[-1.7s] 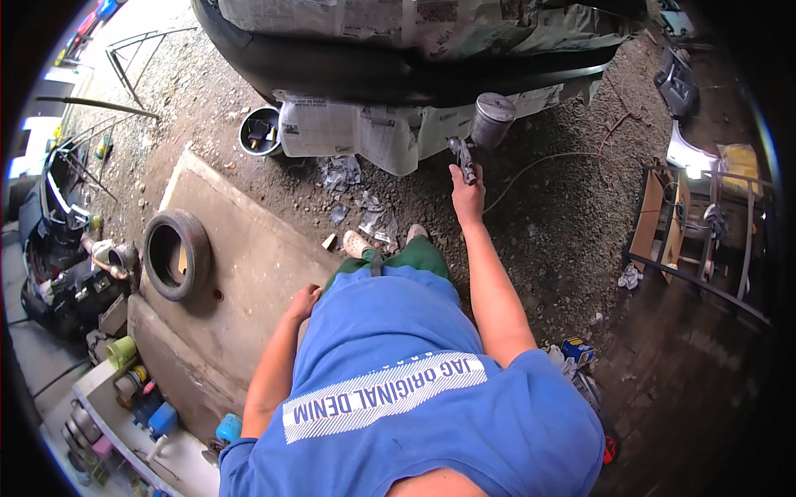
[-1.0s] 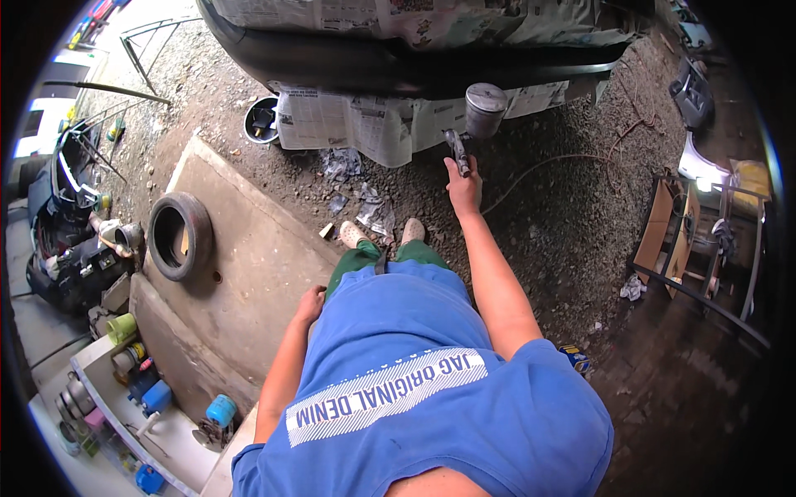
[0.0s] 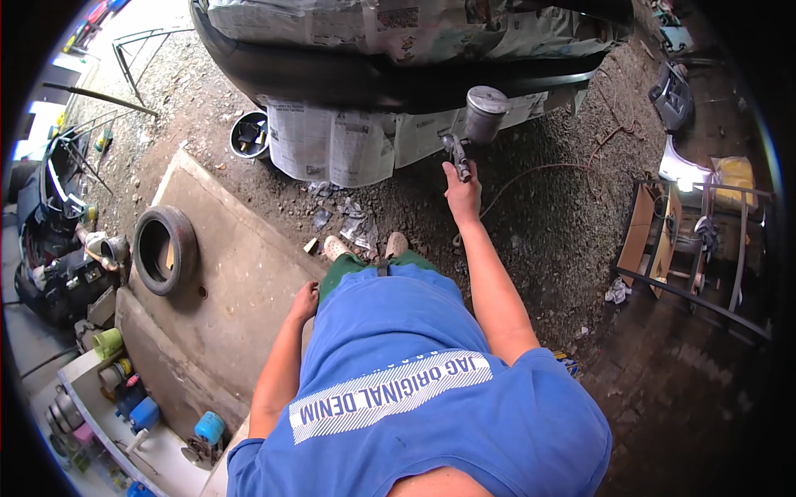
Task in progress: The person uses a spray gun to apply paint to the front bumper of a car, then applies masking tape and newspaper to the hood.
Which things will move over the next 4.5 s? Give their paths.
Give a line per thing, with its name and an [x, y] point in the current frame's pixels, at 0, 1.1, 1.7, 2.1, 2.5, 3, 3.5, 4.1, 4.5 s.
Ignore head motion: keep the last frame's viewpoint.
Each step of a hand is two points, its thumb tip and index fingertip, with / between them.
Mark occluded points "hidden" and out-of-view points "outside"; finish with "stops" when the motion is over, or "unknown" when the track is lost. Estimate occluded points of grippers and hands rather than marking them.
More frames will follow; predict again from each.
metal spray gun: [469, 138] [455, 132] [398, 112] [389, 120] [380, 137] [397, 149] [390, 145] [397, 147] [390, 143]
red air hose: [547, 166] [535, 154] [507, 154] [503, 153] [494, 165] [479, 114] [444, 133] [407, 154] [401, 154]
left hand: [316, 289]/[316, 283] [310, 278]/[310, 273] [303, 289]/[304, 284] [320, 246]/[324, 243] [365, 212]/[375, 207] [379, 205]/[388, 206] [379, 193]/[388, 192] [374, 284]/[372, 276] [369, 311]/[360, 301]
right hand: [447, 164]/[456, 166] [430, 160]/[440, 164] [378, 143]/[395, 145] [368, 151]/[373, 156] [353, 167]/[362, 171] [369, 173]/[377, 167] [365, 170]/[377, 159] [374, 165]/[387, 158] [369, 160]/[383, 155]

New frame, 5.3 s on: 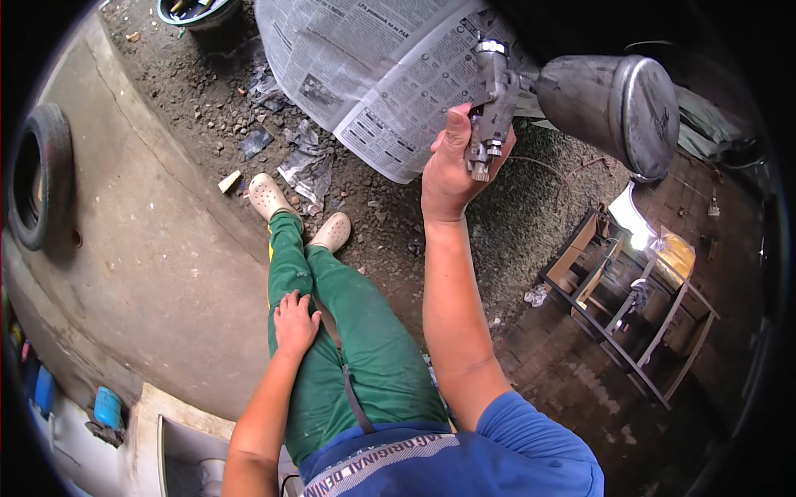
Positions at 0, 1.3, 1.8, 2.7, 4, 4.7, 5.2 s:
metal spray gun: [522, 99] [546, 165] [548, 185] [605, 223] [594, 196] [598, 167] [578, 103]
red air hose: [535, 162] [425, 195] [418, 201] [507, 307] [636, 252] [638, 259] [644, 270]
left hand: [318, 316]/[306, 296] [311, 317]/[302, 300] [310, 316]/[302, 299] [297, 345]/[274, 342] [238, 293]/[219, 277] [214, 295]/[202, 277] [205, 299]/[196, 283]
right hand: [451, 115]/[485, 104] [489, 153]/[501, 150] [513, 170]/[498, 165] [569, 237]/[557, 230] [568, 211]/[556, 205] [564, 188]/[555, 185] [526, 156]/[519, 140]

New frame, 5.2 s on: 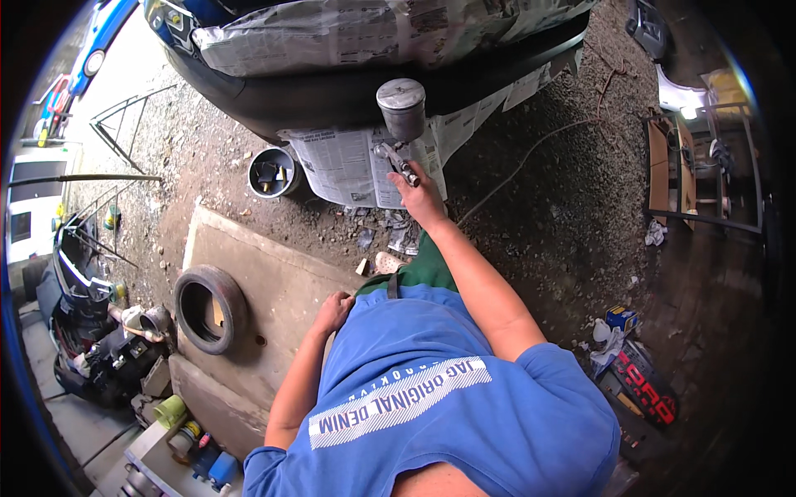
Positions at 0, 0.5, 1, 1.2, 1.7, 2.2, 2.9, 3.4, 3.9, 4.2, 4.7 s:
metal spray gun: [400, 142] [429, 143] [489, 144] [489, 141] [419, 132] [466, 130] [436, 122] [490, 118] [526, 121] [532, 131] [489, 148]
red air hose: [537, 143] [538, 144] [544, 141] [546, 138] [517, 149] [532, 143] [527, 140] [545, 137] [561, 132] [572, 129] [554, 152]
right hand: [392, 176]/[401, 169] [415, 171]/[428, 169] [466, 168]/[474, 171] [464, 164]/[472, 168] [406, 166]/[417, 169] [446, 159]/[458, 162] [422, 156]/[432, 159] [471, 142]/[475, 149] [506, 137]/[508, 145] [507, 149]/[508, 151] [475, 169]/[478, 172]

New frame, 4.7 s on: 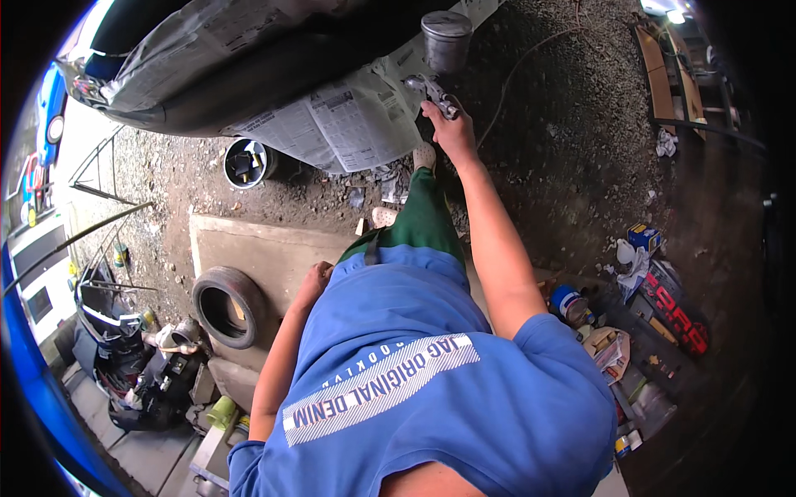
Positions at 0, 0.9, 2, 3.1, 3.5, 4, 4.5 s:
metal spray gun: [438, 77] [434, 78] [449, 67] [471, 101] [593, 148] [718, 245] [691, 398]
red air hose: [517, 65] [516, 71] [522, 55] [535, 55] [629, 64] [670, 112] [606, 82]
left hand: [334, 267]/[331, 268] [330, 273]/[326, 276] [337, 268]/[335, 268] [355, 258]/[353, 255] [370, 234]/[365, 232] [523, 169]/[512, 168] [574, 141]/[565, 140]
right hand: [426, 104]/[434, 107] [419, 103]/[428, 101] [435, 93]/[441, 96] [456, 135]/[464, 122] [574, 176]/[572, 173] [694, 237]/[694, 232] [680, 371]/[680, 375]

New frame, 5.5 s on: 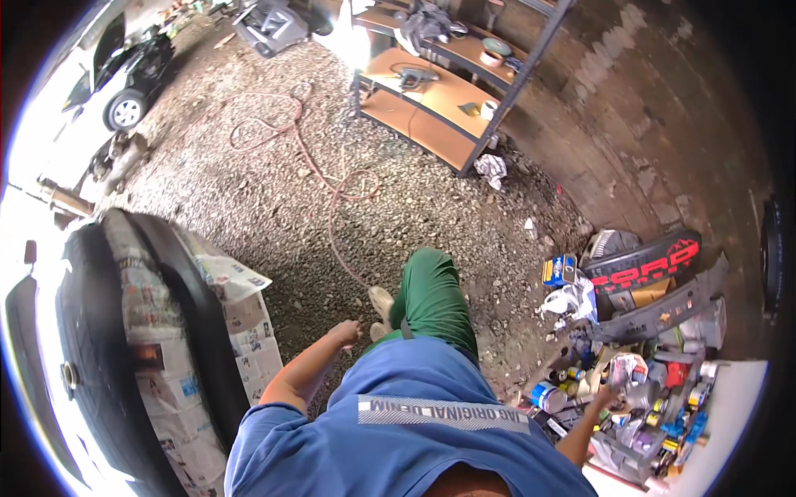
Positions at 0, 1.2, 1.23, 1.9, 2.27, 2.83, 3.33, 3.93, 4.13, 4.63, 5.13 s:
metal spray gun: [622, 372] [468, 110] [467, 109] [459, 106] stops
red air hose: [332, 236] [351, 190] [351, 189] [345, 192] [241, 80] stops
left hand: [363, 334]/[357, 331] [433, 225]/[428, 232] [433, 223]/[428, 230] [429, 213]/[425, 220] [421, 209]/[415, 215] [375, 191]/[375, 196] [294, 146]/[301, 156] [268, 119]/[269, 131] [263, 124]/[265, 137] [277, 201]/[278, 216] [313, 278]/[315, 292]
right hand: [609, 383]/[617, 383] [469, 127]/[472, 130] [469, 125]/[471, 127] [464, 117]/[467, 120] [473, 119]/[481, 119] [419, 152]/[421, 154] [378, 138]/[379, 144] [303, 109]/[306, 108] [276, 123]/[274, 121] [242, 225]/[242, 227] [99, 319]/[91, 325]

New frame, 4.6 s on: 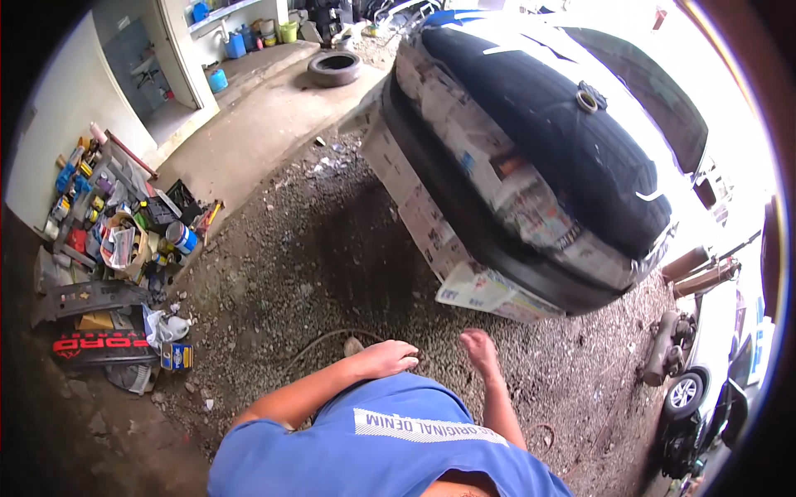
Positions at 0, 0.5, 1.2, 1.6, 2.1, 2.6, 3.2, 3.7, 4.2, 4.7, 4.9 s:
roll of masking tape: [586, 101] [586, 101] [589, 105] [649, 142] hidden hidden [385, 161] [314, 227] [329, 217] [322, 198] [317, 203]
folded newspaper: hidden hidden [539, 32] [539, 32] [546, 43] [564, 44] [474, 110] [343, 197] [356, 178] [351, 173] [353, 173]
left hand: [416, 364]/[416, 352] [352, 295]/[354, 285] [369, 135]/[370, 134] [466, 45]/[473, 39] [538, 51]/[538, 46] [548, 30]/[548, 32] [468, 127]/[475, 134] [344, 211]/[337, 220] [342, 198]/[353, 208] [359, 200]/[361, 206] [353, 192]/[356, 197]
right hand: [465, 336]/[467, 335] [559, 156]/[567, 147] [584, 110]/[589, 111] [639, 166]/[650, 163] [354, 323]/[354, 331] [321, 252]/[322, 253] [384, 165]/[396, 169] [328, 206]/[337, 225] [330, 212]/[338, 218] [324, 183]/[338, 192] [324, 185]/[335, 197]

